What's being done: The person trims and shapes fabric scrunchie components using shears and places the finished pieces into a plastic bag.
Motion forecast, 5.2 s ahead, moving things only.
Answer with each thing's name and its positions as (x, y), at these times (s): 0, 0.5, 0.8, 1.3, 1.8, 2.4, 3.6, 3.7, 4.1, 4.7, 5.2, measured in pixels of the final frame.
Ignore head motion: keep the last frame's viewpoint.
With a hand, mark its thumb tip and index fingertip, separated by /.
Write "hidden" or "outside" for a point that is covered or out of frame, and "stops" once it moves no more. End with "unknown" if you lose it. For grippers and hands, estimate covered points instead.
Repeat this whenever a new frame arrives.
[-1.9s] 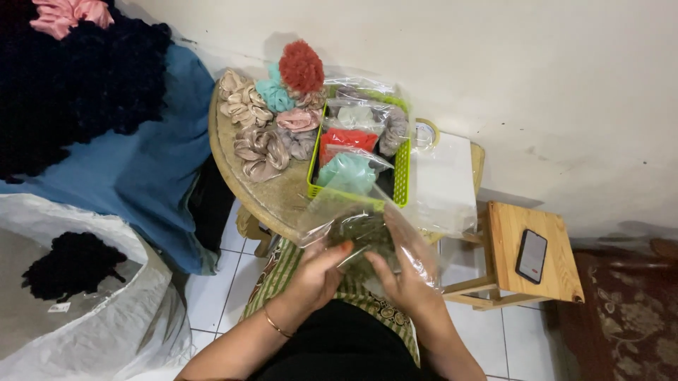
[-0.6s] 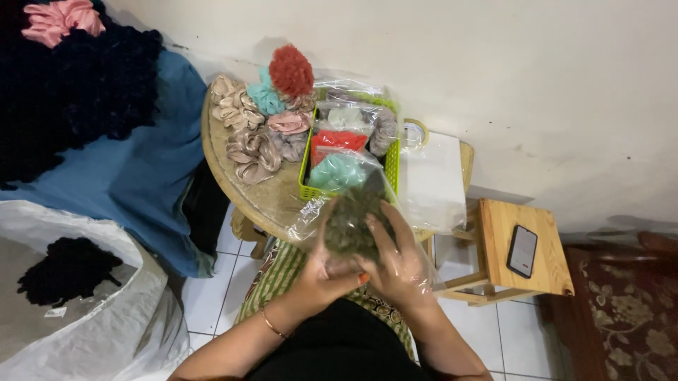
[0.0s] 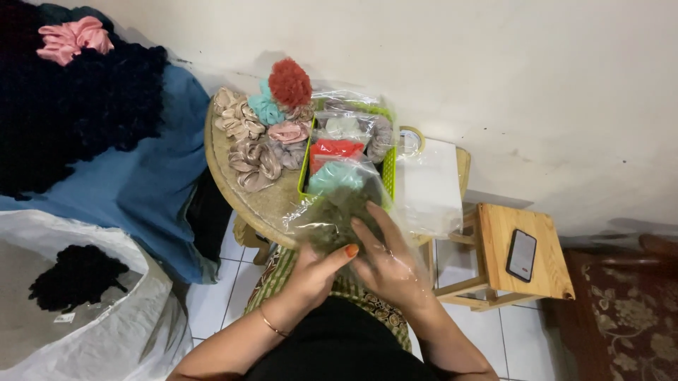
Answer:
clear plastic bag with olive scrunchie: (343, 215) (345, 206) (344, 206) (338, 201) (340, 204) (358, 184) (354, 215) (353, 218) (356, 222) (362, 231) (364, 229)
left hand: (359, 244)/(351, 208) (333, 211)/(344, 206) (336, 203)/(319, 207) (328, 212)/(340, 214) (323, 209)/(330, 204) (292, 210)/(288, 198) (347, 192)/(352, 186) (341, 187)/(348, 182) (334, 190)/(341, 182) (315, 190)/(333, 199) (343, 208)/(344, 178)
right hand: (348, 254)/(351, 221) (373, 245)/(360, 221) (373, 247)/(363, 234) (342, 235)/(334, 203) (432, 241)/(426, 188) (398, 173)/(395, 114) (386, 188)/(377, 184) (392, 190)/(379, 187) (393, 192)/(392, 183) (422, 216)/(396, 207) (397, 212)/(411, 184)

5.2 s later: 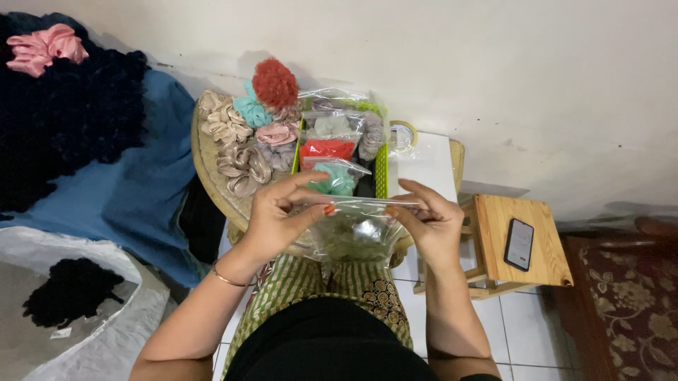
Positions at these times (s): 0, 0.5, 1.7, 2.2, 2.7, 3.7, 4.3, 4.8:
clear plastic bag with olive scrunchie: (355, 231) (351, 230) (343, 234) (330, 225) (330, 227) (342, 227) (338, 269) (371, 185)
small metal stapler: hidden hidden hidden (366, 229) (428, 235) (365, 214) (346, 249) (441, 238)
left hand: (331, 211)/(330, 180) (314, 203)/(328, 213) (325, 208)/(341, 209) (312, 201)/(324, 200) (317, 204)/(331, 205) (352, 245)/(345, 210) (341, 271)/(343, 250) (352, 179)/(356, 177)
right hand: (388, 211)/(401, 182) (402, 208)/(390, 213) (380, 212)/(377, 209) (363, 241)/(371, 228) (425, 244)/(416, 222) (357, 220)/(360, 215) (344, 256)/(345, 244) (433, 235)/(435, 229)

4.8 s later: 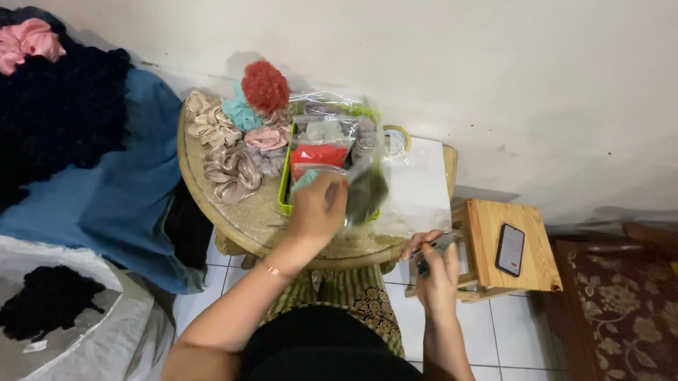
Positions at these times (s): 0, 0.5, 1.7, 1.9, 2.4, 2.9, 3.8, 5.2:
clear plastic bag with olive scrunchie: (364, 194) (365, 173) (360, 199) stops
small metal stapler: (435, 249) (418, 252) (342, 231) (338, 229) (351, 237) stops
metal scissors: (295, 229) (295, 229) (295, 229) (295, 229) (295, 229) (282, 244) (286, 247) (303, 257)
fluffy rust-red scrunchie: (265, 87) (265, 87) (265, 87) (265, 87) (265, 87) (265, 87) (247, 110) (296, 271)
left hand: (346, 188)/(350, 186) (376, 197)/(383, 163) unknown
right hand: (427, 245)/(429, 239) (411, 247)/(410, 242) (343, 235)/(339, 228) (338, 233)/(335, 231) (298, 250)/(291, 240) (297, 251)/(291, 240) (304, 249)/(298, 242) (331, 273)/(328, 258)

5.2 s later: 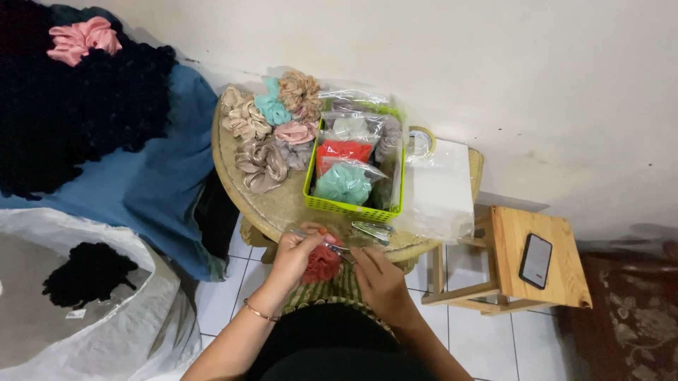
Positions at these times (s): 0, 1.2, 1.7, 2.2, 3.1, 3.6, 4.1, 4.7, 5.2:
metal scissors: (331, 246) (372, 227) (373, 235) (422, 236) (378, 278) (407, 261) (391, 257) (365, 256) (362, 274)
fluffy rust-red scrunchie: (321, 260) (342, 251) (333, 248) (344, 249) (332, 254) (332, 254) (335, 259) (340, 265) (326, 271)
left hand: (327, 236)/(334, 240) (338, 252)/(338, 229) (337, 263)/(331, 218) (350, 269)/(337, 219) (337, 275)/(338, 240) (334, 275)/(334, 250) (332, 266)/(334, 255) (344, 279)/(334, 262) (331, 278)/(333, 251)
right hand: (356, 264)/(354, 249) (354, 256)/(355, 239) (353, 256)/(353, 244) (377, 264)/(386, 241) (365, 303)/(380, 260) (377, 292)/(383, 267) (353, 282)/(360, 264) (364, 249)/(367, 237) (379, 293)/(377, 264)

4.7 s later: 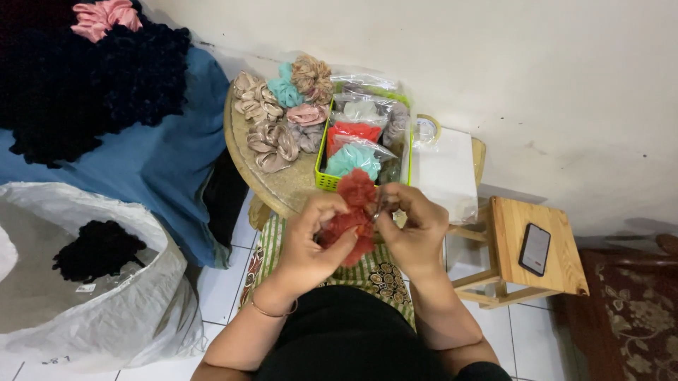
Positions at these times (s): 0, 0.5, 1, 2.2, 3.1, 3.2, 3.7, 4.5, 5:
metal scissors: (379, 201) (375, 222) (392, 221) (384, 228) (384, 228) (384, 228) (383, 228) (388, 221) (400, 187)
fluffy rust-red scrunchie: (353, 216) (340, 218) (344, 224) (344, 238) (344, 238) (344, 238) (345, 237) (353, 230) (357, 221)
left hand: (356, 229)/(348, 210) (344, 225)/(347, 199) (347, 233)/(352, 199) (348, 244)/(354, 215) (347, 244)/(355, 213) (348, 244)/(357, 213) (348, 241)/(357, 211) (358, 247)/(352, 183) (358, 243)/(351, 207)
right hand: (375, 204)/(379, 189) (389, 250)/(387, 220) (387, 250)/(396, 230) (393, 249)/(399, 220) (390, 252)/(397, 221) (389, 253)/(397, 221) (385, 254)/(395, 225) (369, 238)/(390, 196) (373, 204)/(386, 190)

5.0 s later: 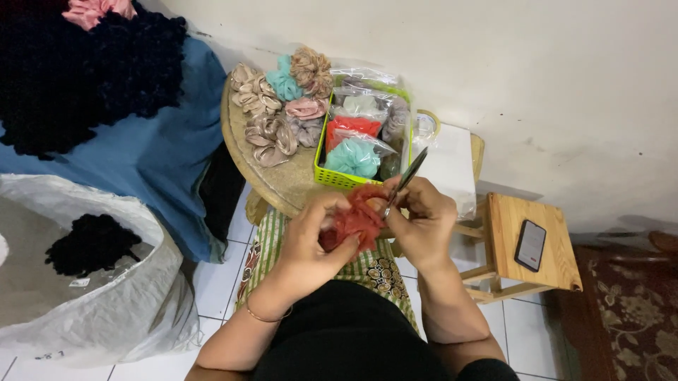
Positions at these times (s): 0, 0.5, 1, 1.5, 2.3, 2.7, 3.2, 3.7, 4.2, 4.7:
metal scissors: (402, 183) (402, 172) (434, 198) (401, 179) (394, 168) (387, 225) (381, 232) (411, 221) (394, 193) (403, 187)
fluffy rust-red scrunchie: (358, 217) (355, 217) (352, 216) (349, 219) (352, 221) (338, 216) (345, 218) (349, 220) (354, 231) (355, 238)
left hand: (358, 239)/(352, 202) (349, 240)/(365, 218) (345, 239)/(360, 226) (353, 230)/(355, 195) (351, 240)/(369, 218) (339, 229)/(344, 193) (351, 237)/(352, 207) (353, 234)/(355, 196) (362, 243)/(366, 206) (365, 254)/(346, 254)
right hand: (374, 200)/(387, 186) (380, 205)/(392, 181) (397, 225)/(408, 213) (368, 204)/(382, 185) (360, 200)/(370, 180) (385, 260)/(393, 228) (381, 264)/(391, 230) (399, 246)/(411, 230) (374, 213)/(384, 193) (373, 213)/(384, 193)

